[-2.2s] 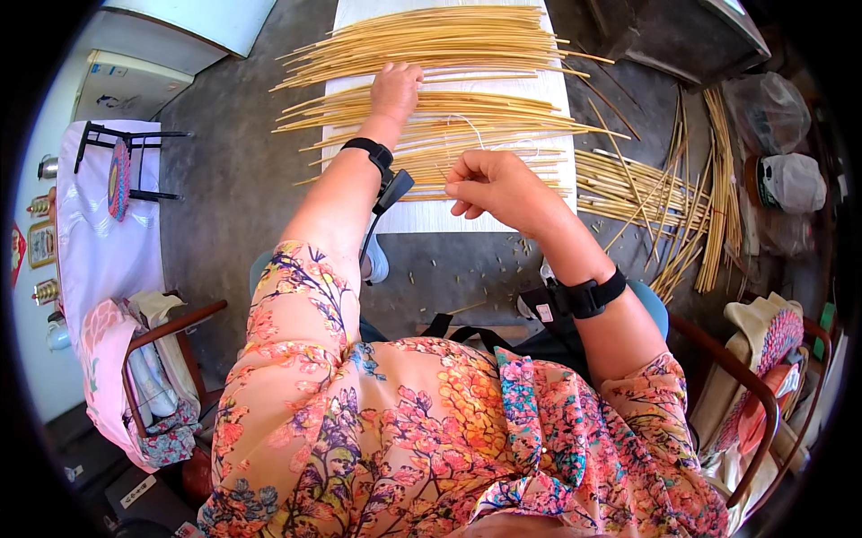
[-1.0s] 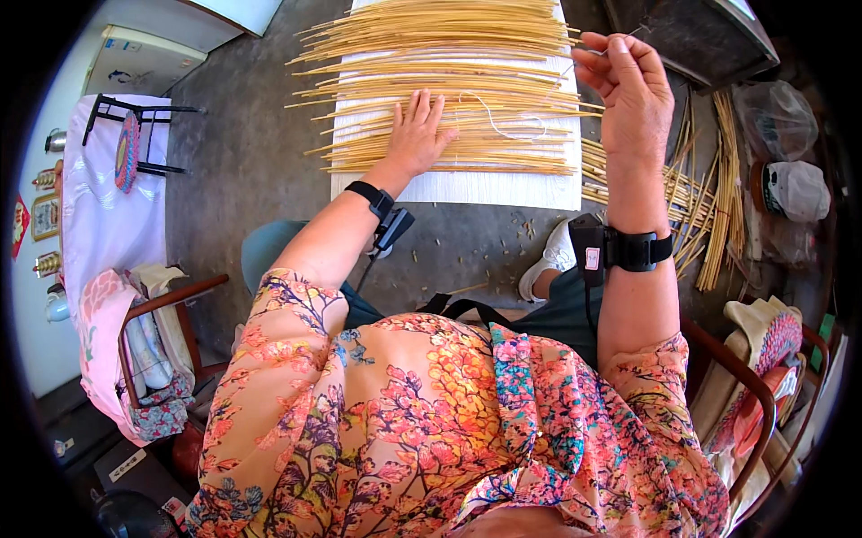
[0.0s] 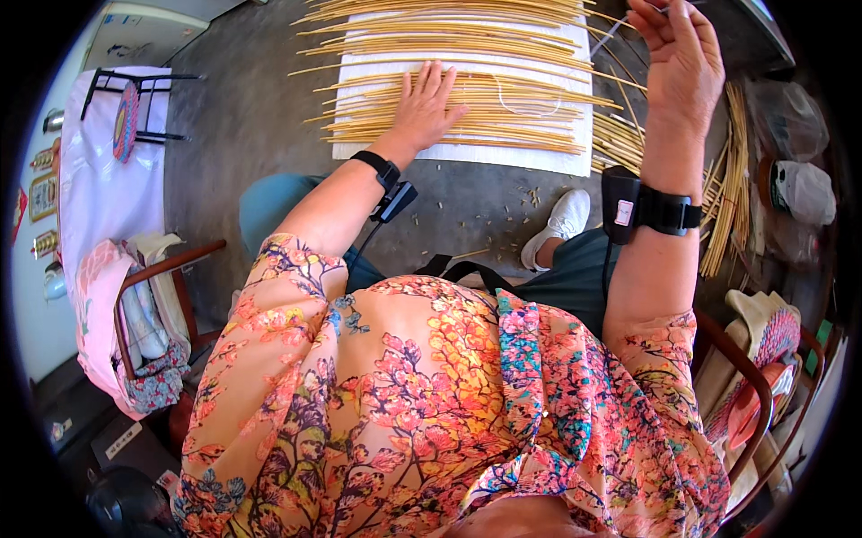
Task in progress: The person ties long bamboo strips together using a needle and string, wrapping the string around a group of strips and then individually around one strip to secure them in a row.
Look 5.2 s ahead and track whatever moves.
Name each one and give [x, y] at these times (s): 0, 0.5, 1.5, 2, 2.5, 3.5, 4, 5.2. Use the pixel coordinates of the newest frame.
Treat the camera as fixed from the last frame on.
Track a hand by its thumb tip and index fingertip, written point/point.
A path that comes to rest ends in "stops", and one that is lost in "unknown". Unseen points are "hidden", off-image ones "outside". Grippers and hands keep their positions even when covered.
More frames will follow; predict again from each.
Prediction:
metal sewing needle: [677, 5] outside outside outside hidden hidden [532, 30] [514, 38]
white string: [536, 113] [531, 120] [503, 94] [507, 88] [496, 75] [514, 75] stops
left hand: [467, 106]/[453, 66] [384, 31]/[392, 17] [452, 158]/[449, 112] [478, 125]/[466, 96] [465, 93]/[468, 82] [454, 131]/[453, 126] stops
right hand: [686, 5]/[675, 0] outside outside outside outside outside [537, 27]/[538, 35] [518, 38]/[522, 46]

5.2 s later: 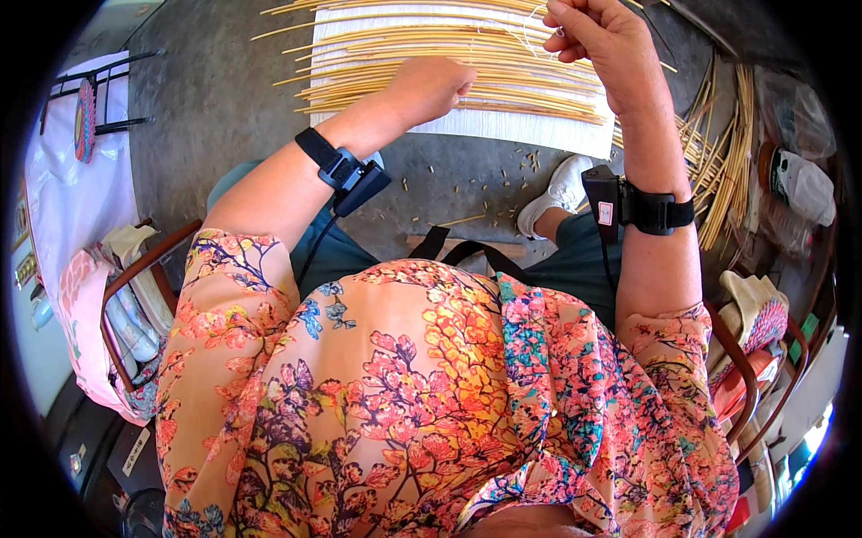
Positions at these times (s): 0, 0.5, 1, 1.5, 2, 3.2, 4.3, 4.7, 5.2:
metal sewing needle: [550, 4] [545, 5] outside [605, 20] [470, 85] [470, 82] outside stops
white string: [532, 43] [530, 44] [546, 35] [546, 9] [539, 18] [545, 19] [523, 63] stops
left hand: [455, 93]/[456, 89] [455, 99]/[454, 97] [449, 26]/[453, 23] [451, 4]/[455, 0] [450, 5]/[450, 2] [459, 8]/[457, 6] outside stops
right hand: [554, 5]/[559, 15] [553, 4]/[555, 17] outside [608, 8]/[600, 9] [477, 90]/[480, 90] [478, 85]/[484, 87] [521, 10]/[522, 19] stops

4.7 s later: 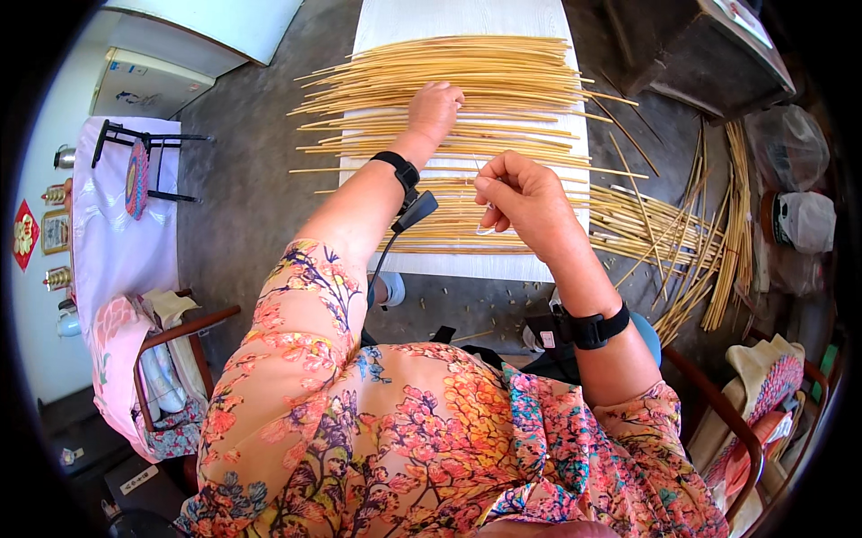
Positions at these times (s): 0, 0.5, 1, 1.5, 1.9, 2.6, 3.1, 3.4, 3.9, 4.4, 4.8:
metal sewing needle: [478, 169] [478, 169] [487, 168] [483, 168] [488, 165] [506, 154] [529, 137] [528, 137] [481, 163] [495, 164] [534, 136]
white string: [485, 229] [485, 228] [487, 223] [490, 226] [491, 225] [495, 215] [504, 202] [498, 197] [493, 209] [485, 206] [503, 211]
pair of long bamboo strips: hidden hidden hidden hidden hidden hidden hidden hidden [456, 99] [455, 88] [482, 103]
left hand: [459, 103]/[459, 104] [458, 102]/[459, 103] [460, 102]/[459, 103] [444, 99]/[447, 100] [441, 94]/[443, 94] [425, 96]/[428, 92] [452, 105]/[454, 107] [453, 106]/[454, 107] [451, 107]/[454, 104] [449, 98]/[452, 94] [464, 114]/[466, 112]
right hand: [479, 181]/[482, 186] [480, 182]/[484, 186] [489, 181]/[491, 183] [485, 178]/[489, 184] [490, 176]/[492, 179] [507, 161]/[506, 167] [528, 145]/[526, 150] [528, 143]/[525, 147] [484, 177]/[487, 180] [497, 170]/[498, 174] [533, 142]/[533, 141]

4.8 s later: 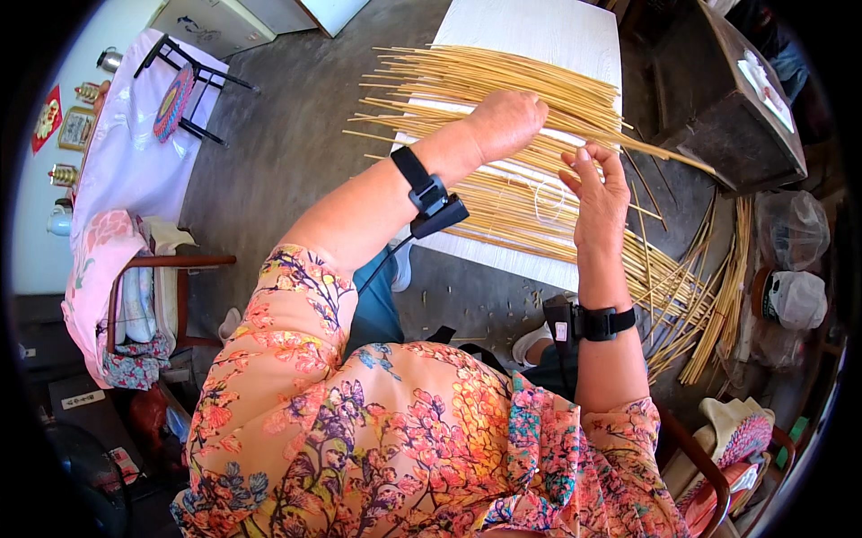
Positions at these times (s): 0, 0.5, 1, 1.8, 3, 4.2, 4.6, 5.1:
metal sewing needle: [582, 148] [572, 143] [561, 133] [558, 152] [551, 154] [561, 137] [536, 152] [514, 159]
white string: [543, 204] [546, 192] [544, 186] [535, 189] [533, 186] [528, 190] [529, 195] [511, 182]
pair of long bamboo strips: [541, 114] [527, 147] [519, 137] [496, 131] [513, 146] [491, 123] [504, 134] [507, 140]
left hand: [524, 119]/[526, 118] [517, 154]/[522, 147] [510, 139]/[513, 133] [502, 132]/[501, 130] [516, 149]/[514, 149] [492, 120]/[498, 125] [505, 134]/[510, 138] [506, 139]/[513, 142]
right hand: [580, 152]/[580, 152] [573, 145]/[568, 146] [559, 135]/[555, 138] [559, 154]/[557, 159] [555, 154]/[552, 165] [561, 143]/[556, 143] [536, 159]/[531, 162] [519, 168]/[513, 171]

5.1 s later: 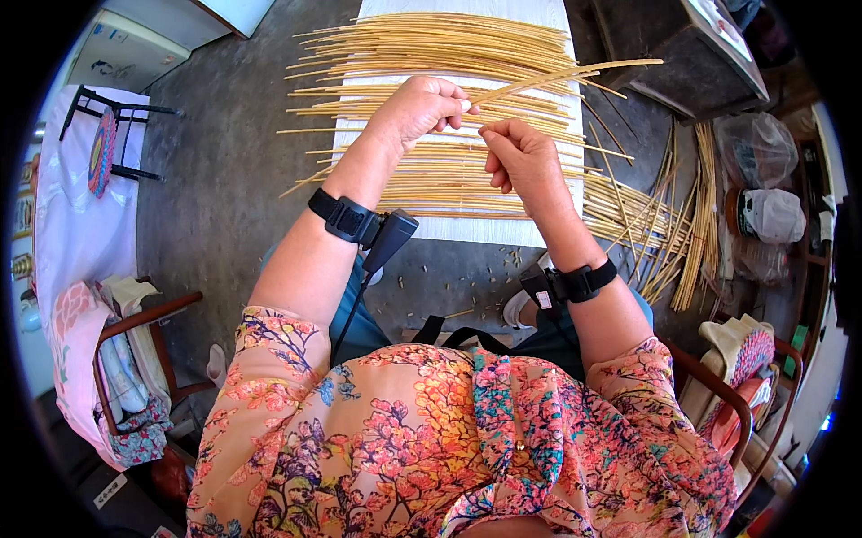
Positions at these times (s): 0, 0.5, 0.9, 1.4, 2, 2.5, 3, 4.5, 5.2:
metal sewing needle: [481, 125] [481, 122] [478, 124] [481, 124] [579, 94] [548, 99] [536, 105] [483, 127] [485, 122]
white string: [481, 151] [480, 147] [479, 149] [479, 151] [518, 152] [510, 154] [508, 153] [479, 152] [481, 152]
left hand: [467, 104]/[475, 107] [468, 103]/[475, 109] [465, 104]/[474, 110] [466, 102]/[473, 109] [464, 105]/[465, 111] [471, 109]/[475, 110] [487, 121]/[485, 121] [468, 106]/[474, 108] [471, 107]/[477, 110]
right hand: [489, 134]/[481, 138] [488, 133]/[481, 137] [487, 134]/[480, 139] [492, 133]/[484, 136] [574, 96]/[572, 99] [554, 100]/[551, 102] [542, 107]/[539, 105] [487, 136]/[482, 141] [487, 136]/[484, 140]

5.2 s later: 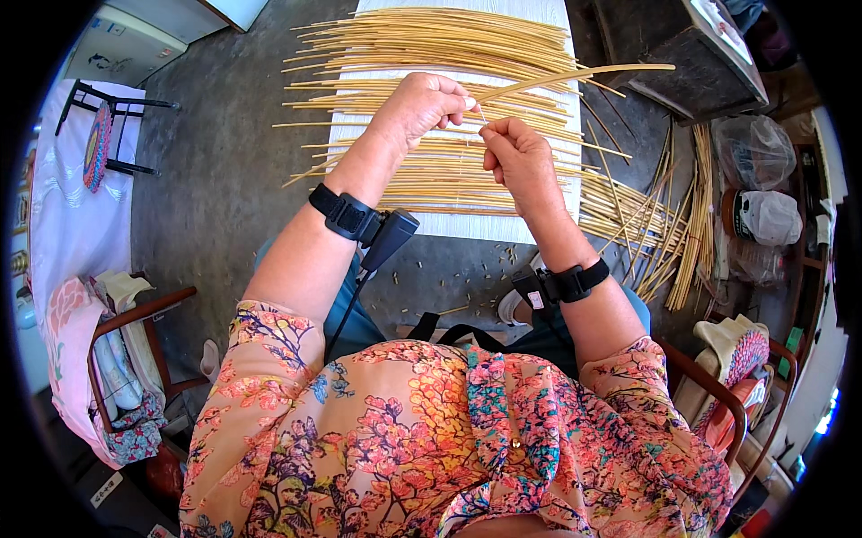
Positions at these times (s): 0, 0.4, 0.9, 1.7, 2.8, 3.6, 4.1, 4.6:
metal sewing needle: [482, 117] [487, 116] [490, 114] [487, 88] [540, 63] [769, 110] [829, 239] [836, 284]
white string: [478, 148] [479, 146] [480, 146] [506, 149] [501, 148] [607, 118] [658, 173] [664, 197]
pair of long bamboo strips: [471, 101] [478, 103] [484, 109] [476, 98] [476, 100] [466, 118] [455, 127] [457, 129]
left hand: [469, 102]/[474, 105] [477, 103]/[480, 105] [487, 111]/[487, 112] [480, 101]/[477, 96] [488, 95]/[482, 90] [472, 112]/[468, 110] [460, 127]/[457, 125] [461, 128]/[460, 127]
right hand: [484, 132]/[482, 136] [488, 130]/[484, 134] [493, 123]/[488, 129] [531, 111]/[532, 112] [576, 46]/[563, 47] [785, 135]/[769, 123] unknown

